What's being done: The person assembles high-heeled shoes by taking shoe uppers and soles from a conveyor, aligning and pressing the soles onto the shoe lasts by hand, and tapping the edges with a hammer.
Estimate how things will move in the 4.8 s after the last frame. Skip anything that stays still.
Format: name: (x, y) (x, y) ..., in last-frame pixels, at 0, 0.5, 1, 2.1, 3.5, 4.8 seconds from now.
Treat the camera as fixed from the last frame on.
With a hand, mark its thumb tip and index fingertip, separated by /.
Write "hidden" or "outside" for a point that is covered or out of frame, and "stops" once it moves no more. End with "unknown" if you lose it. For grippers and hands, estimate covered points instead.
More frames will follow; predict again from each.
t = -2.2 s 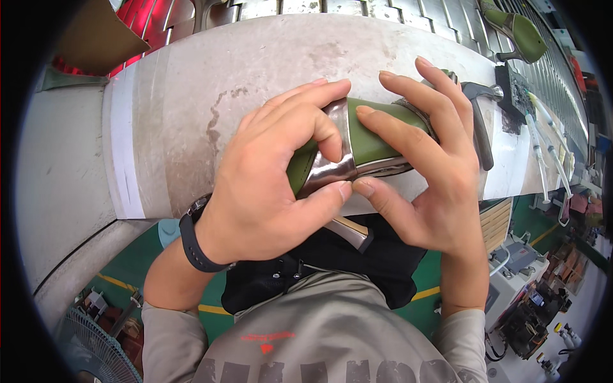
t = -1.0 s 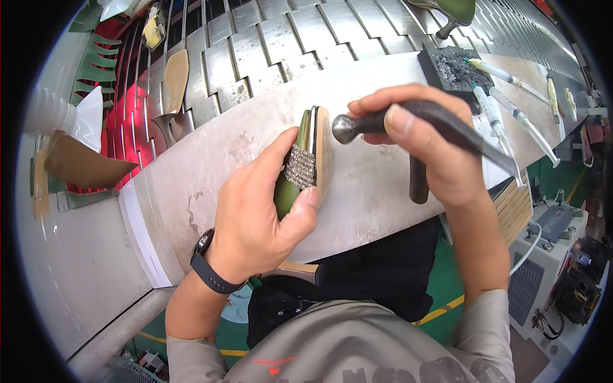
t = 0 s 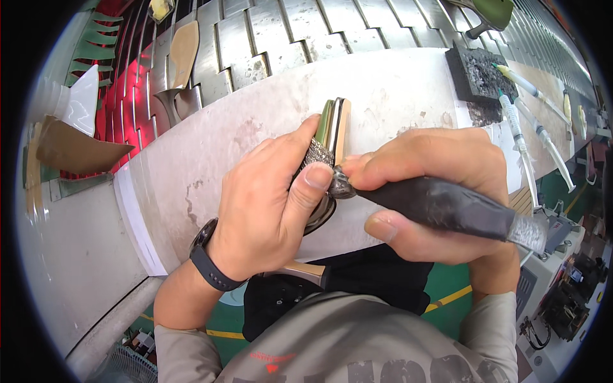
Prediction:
high-heeled shoe on green last: (321, 182) (320, 190) (295, 200) (304, 200) (315, 192) (209, 286)
shoemaker's hammer: (431, 203) (372, 283) (341, 303) (309, 299) (402, 179) hidden
left hand: (331, 167)/(315, 118) (322, 161)/(312, 122) (282, 170)/(293, 142) (283, 177)/(290, 157) (322, 214)/(309, 118) (327, 302)/(340, 343)
right hand: (380, 224)/(369, 178) (337, 271)/(354, 234) (322, 275)/(333, 245) (306, 290)/(307, 264) (364, 171)/(362, 144) unknown

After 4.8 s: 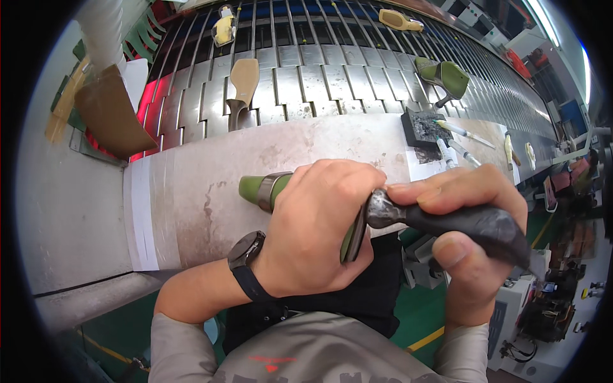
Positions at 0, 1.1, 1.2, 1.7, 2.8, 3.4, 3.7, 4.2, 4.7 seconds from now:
high-heeled shoe on green last: (287, 196) (269, 212) (268, 212) (272, 211) (274, 210) (276, 220) (275, 222) (278, 225) (278, 219)
shoemaker's hammer: (455, 222) (372, 277) (353, 306) (339, 319) (344, 316) (355, 204) (347, 196) (333, 175) (346, 177)
left hand: (351, 221)/(381, 171) (300, 254)/(294, 244) (299, 253)/(296, 244) (301, 253)/(299, 244) (300, 259)/(298, 250) (304, 265)/(303, 259) (307, 266)/(304, 262) (311, 273)/(305, 263) (308, 268)/(304, 258)
right hand: (443, 249)/(435, 193) (345, 304)/(346, 260) (327, 323)/(330, 287) (314, 324)/(318, 297) (317, 322)/(318, 298) (337, 212)/(330, 206) (327, 209)/(321, 201) (304, 193)/(306, 193) (355, 157)/(345, 155)

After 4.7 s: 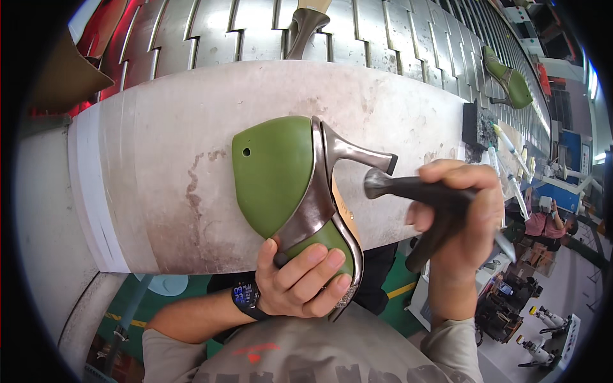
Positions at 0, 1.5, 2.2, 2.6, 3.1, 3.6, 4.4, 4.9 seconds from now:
high-heeled shoe on green last: (302, 206) (296, 213) (296, 232) (278, 273) (299, 313) (287, 327) (477, 45) (447, 20)
shoemaker's hammer: (439, 203) (448, 324) (411, 212) (421, 164) stops
tan sole with metallic heel: (308, 21) (308, 21) (308, 21) (308, 21) (308, 21) (308, 21) (308, 21) outside
left hand: (338, 276)/(343, 274) (323, 263)/(335, 268) (326, 298)/(295, 292) (111, 293)/(177, 239) (256, 347)/(263, 278) (226, 340)/(200, 243) (282, 208)/(285, 182) (236, 3)/outside
right hand: (474, 196)/(453, 178) (465, 348)/(454, 330) (412, 198)/(423, 175) (419, 264)/(335, 229) (321, 322)/(317, 330) (315, 335)/(302, 348) (476, 71)/(463, 48) (338, 28)/outside

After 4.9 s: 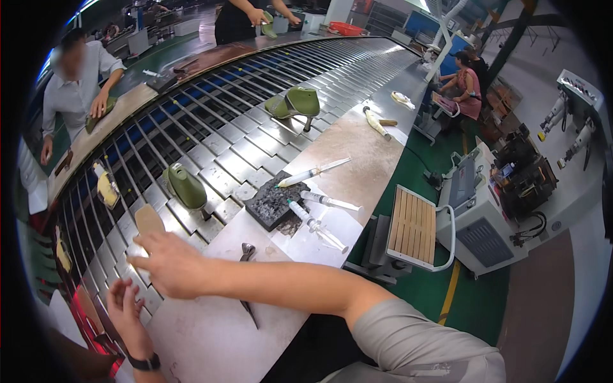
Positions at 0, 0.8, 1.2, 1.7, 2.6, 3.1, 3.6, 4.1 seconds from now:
tan sole with metallic heel: (150, 230) (139, 247) (156, 230) (195, 287) (215, 297) (245, 299) (299, 332) outside
shoe upper on green last: (105, 187) (81, 201) (129, 362) outside outside outside outside outside
left hand: (126, 284)/(120, 276) (84, 207)/(70, 203) (155, 374)/(113, 361) outside outside outside outside/(133, 380) unknown
right hand: (158, 267)/(142, 254) (149, 294)/(143, 290) (160, 256)/(153, 251) (219, 329)/(218, 318) (215, 335)/(236, 343) (289, 343)/(286, 332) (293, 367)/(281, 363) outside

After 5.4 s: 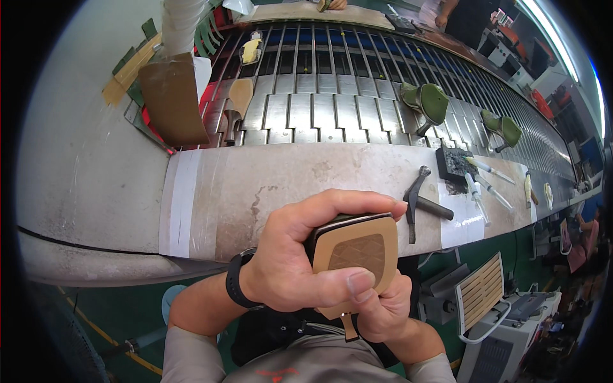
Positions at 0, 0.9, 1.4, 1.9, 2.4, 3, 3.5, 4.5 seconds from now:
tan sole with metallic heel: (356, 263) (392, 233) (409, 222) (372, 272) (302, 304) (318, 251) (322, 244) (347, 223)
shoe upper on green last: (330, 228) (350, 215) (364, 226) (342, 236) (304, 257) (322, 204) (325, 202) (326, 192)
left hand: (367, 275)/(383, 199) (337, 128)/(406, 147) (382, 141)/(410, 130) (342, 261)/(367, 192) (276, 268)/(273, 244) (282, 253)/(279, 226) (297, 245)/(300, 223) (303, 235)/(301, 225)
right hand: (353, 283)/(331, 279) (404, 238)/(366, 233) (420, 211)/(385, 219) (388, 273)/(376, 273) (302, 311)/(315, 305) (323, 254)/(333, 248) (327, 247)/(337, 240) (327, 241)/(339, 234)

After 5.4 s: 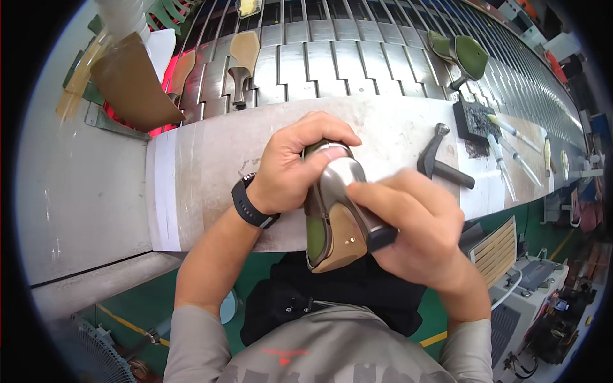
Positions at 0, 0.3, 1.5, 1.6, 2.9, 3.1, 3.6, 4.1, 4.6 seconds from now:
tan sole with metallic heel: (343, 225) (329, 219) (331, 223) (339, 227) (361, 221) (361, 219) (360, 220) stops
shoe upper on green last: (319, 215) (308, 210) (309, 219) (314, 225) (331, 220) (330, 219) (328, 220) (328, 218) (323, 219)
left hand: (336, 146)/(351, 143) (299, 115)/(347, 148) (327, 125)/(333, 131) (336, 125)/(338, 133) (366, 123)/(362, 132) (362, 121)/(360, 131) (370, 128)/(362, 129) (360, 122)/(358, 128) (364, 127)/(361, 127)
right hand: (352, 212)/(345, 179) (352, 210)/(341, 184) (349, 171)/(361, 167) (337, 181)/(359, 180) (343, 180)/(357, 176) (357, 191)/(368, 190) (352, 197)/(373, 206) (350, 201)/(362, 186) (333, 192)/(342, 171)

